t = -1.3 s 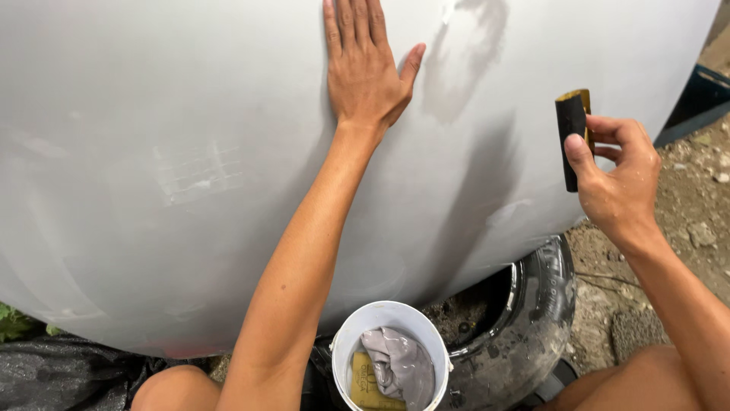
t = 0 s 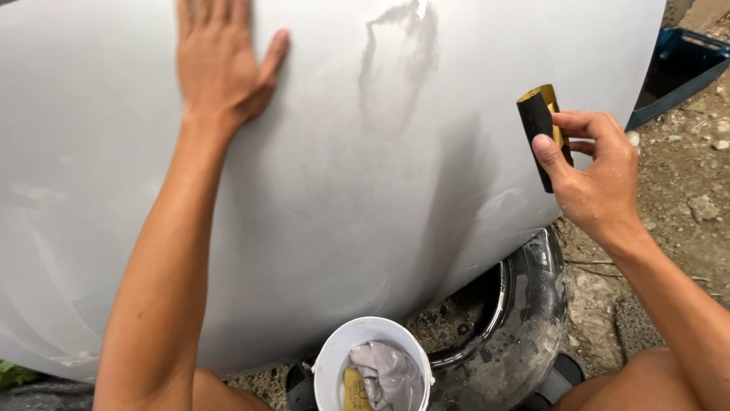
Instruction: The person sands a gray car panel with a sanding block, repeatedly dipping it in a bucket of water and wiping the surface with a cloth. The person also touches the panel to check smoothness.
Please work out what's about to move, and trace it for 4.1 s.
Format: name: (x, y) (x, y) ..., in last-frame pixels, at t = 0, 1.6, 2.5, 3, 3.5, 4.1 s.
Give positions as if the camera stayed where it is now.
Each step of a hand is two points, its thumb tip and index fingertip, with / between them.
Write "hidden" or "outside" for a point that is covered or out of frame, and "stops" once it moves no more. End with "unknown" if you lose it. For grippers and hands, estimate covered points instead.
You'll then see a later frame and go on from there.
sanding block wrapped in black and yellow sandpaper: (545, 135) (577, 116) (512, 130) (398, 133) (257, 137) (455, 177)
left hand: (275, 41)/outside (510, 81)/(481, 15) (288, 205)/(259, 143) (74, 255)/outside (49, 276)/outside (81, 218)/outside
right hand: (536, 139)/(553, 122) (569, 131)/(592, 118) (504, 142)/(527, 112) unknown

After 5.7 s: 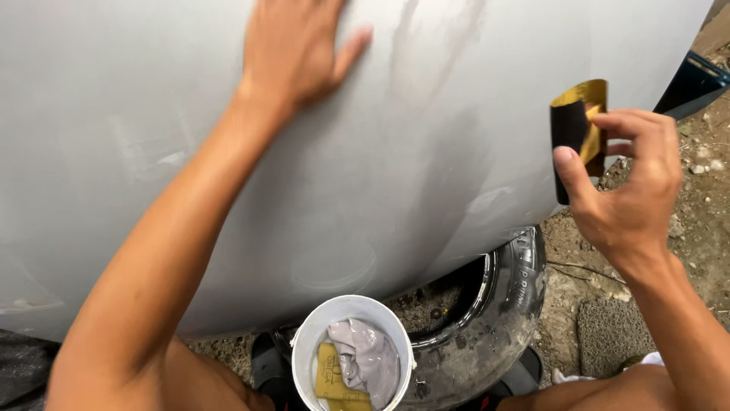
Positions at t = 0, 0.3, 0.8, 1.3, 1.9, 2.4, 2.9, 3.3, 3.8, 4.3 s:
sanding block wrapped in black and yellow sandpaper: (581, 137) (510, 155) (456, 158) (366, 207) (372, 219) (367, 225) (360, 213) (365, 224) (362, 216) (365, 254)
left hand: (365, 34)/outside (352, 224)/(363, 170) (295, 234)/(298, 179) (287, 240)/(283, 182) (296, 241)/(290, 186) (293, 240)/(288, 185) (299, 245)/(278, 184) (113, 202)/(233, 158) (130, 196)/(251, 156) (142, 207)/(290, 174)
right hand: (564, 151)/(601, 130) (498, 173)/(530, 128) (449, 187)/(473, 134) (370, 229)/(366, 187) (381, 238)/(374, 201) (380, 241)/(370, 204) (373, 233)/(363, 199) (381, 242)/(363, 209) (374, 237)/(359, 203) (383, 264)/(372, 234)

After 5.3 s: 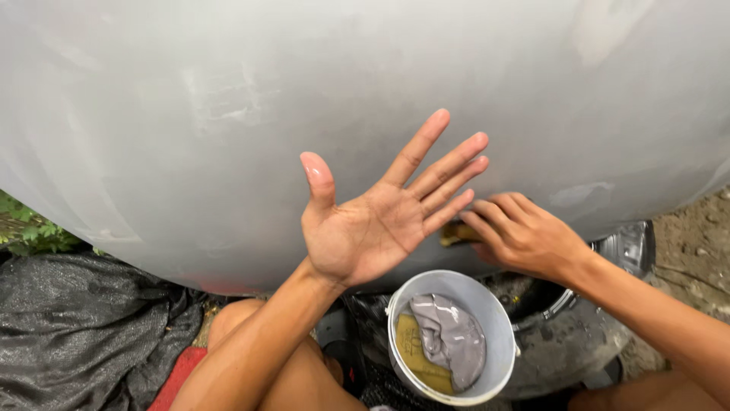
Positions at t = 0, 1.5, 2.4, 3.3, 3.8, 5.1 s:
sanding block wrapped in black and yellow sandpaper: (465, 233) (484, 157) (523, 147) (461, 200) (433, 171) (517, 272)
left hand: (294, 152)/(445, 119) (370, 148)/(486, 126) (382, 144)/(499, 142) (436, 198)/(446, 180) (450, 213)/(418, 172) (534, 318)/(543, 273)
right hand: (480, 234)/(472, 200) (470, 170)/(498, 119) (519, 151)/(543, 107) (549, 138)/(486, 175) (670, 96)/(489, 89) (610, 163)/(484, 117)

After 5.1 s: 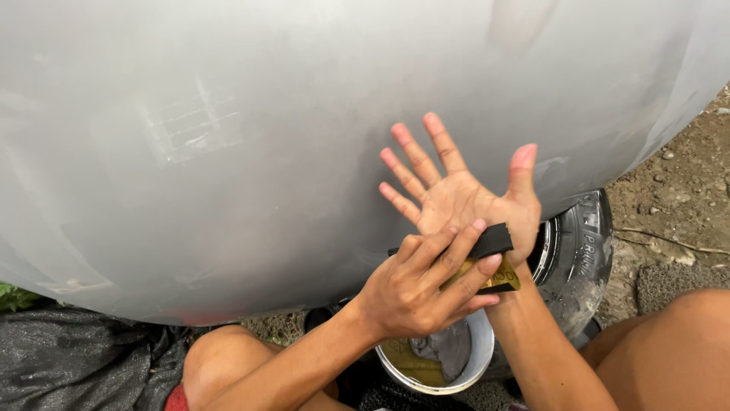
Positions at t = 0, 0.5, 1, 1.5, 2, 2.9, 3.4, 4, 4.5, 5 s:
sanding block wrapped in black and yellow sandpaper: (473, 258) (477, 273) (468, 256) (438, 207) (412, 184) (377, 160) (348, 101) (398, 147) (440, 166) (420, 136)
left hand: (496, 298)/(495, 255) (505, 308)/(498, 264) (494, 290)/(476, 240) (463, 240)/(451, 195) (433, 205)/(422, 164) (381, 183)/(395, 161) (370, 138)/(365, 100) (411, 166)/(415, 130) (439, 193)/(455, 168) (434, 161)/(436, 127)
right hand: (540, 145)/(421, 117) (535, 158)/(411, 134) (511, 177)/(410, 146) (513, 175)/(405, 167) (516, 174)/(397, 170) (474, 141)/(523, 97) (471, 140)/(515, 98) (485, 143)/(525, 101) (567, 150)/(582, 142) (545, 195)/(548, 190)

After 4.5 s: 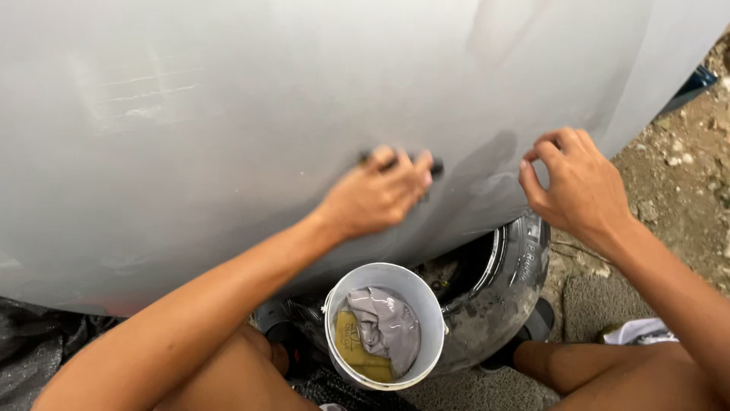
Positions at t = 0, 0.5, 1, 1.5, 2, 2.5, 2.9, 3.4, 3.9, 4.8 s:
sanding block wrapped in black and yellow sandpaper: (407, 169) (392, 137) (433, 192) (444, 203) (439, 212) (416, 209) (402, 148) (458, 160) (389, 172) (380, 183)
left hand: (404, 194)/(422, 172) (404, 163)/(409, 130) (450, 212)/(439, 182) (432, 194)/(426, 170) (431, 219)/(422, 201) (424, 225)/(405, 210) (367, 179)/(349, 127) (356, 179)/(354, 153) (379, 203)/(400, 146) (364, 200)/(380, 173)
right hand: (521, 167)/(534, 161) (499, 206)/(501, 202) (442, 224)/(439, 198) (465, 218)/(447, 192) (465, 213)/(458, 186) (421, 246)/(432, 188) (396, 179)/(411, 148) (434, 167)/(463, 154) (371, 197)/(375, 178) outside

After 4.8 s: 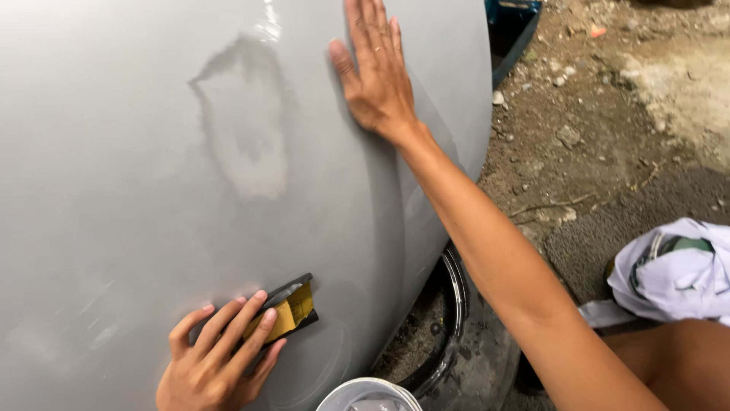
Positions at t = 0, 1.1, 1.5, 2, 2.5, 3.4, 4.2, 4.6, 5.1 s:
sanding block wrapped in black and yellow sandpaper: (277, 313) (275, 313) (273, 316) (274, 312) (273, 313) (258, 327) (295, 324) (345, 186) (377, 207)
wet gray cloth: (374, 404) (374, 404) (374, 404) (374, 404) (374, 404) (374, 404) (374, 404) (374, 404) outside
left hand: (274, 337)/(267, 308) (269, 336)/(264, 309) (267, 338)/(262, 313) (268, 335)/(263, 309) (269, 331)/(262, 306) (261, 347)/(256, 329) outside outside outside/(416, 409)
right hand: (333, 49)/outside (461, 102)/(485, 79) (457, 113)/(476, 90) (464, 165)/(481, 160) (418, 155)/(450, 139) (276, 342)/(262, 319) (303, 341)/(293, 324) (338, 208)/(351, 186) (361, 228)/(375, 208)

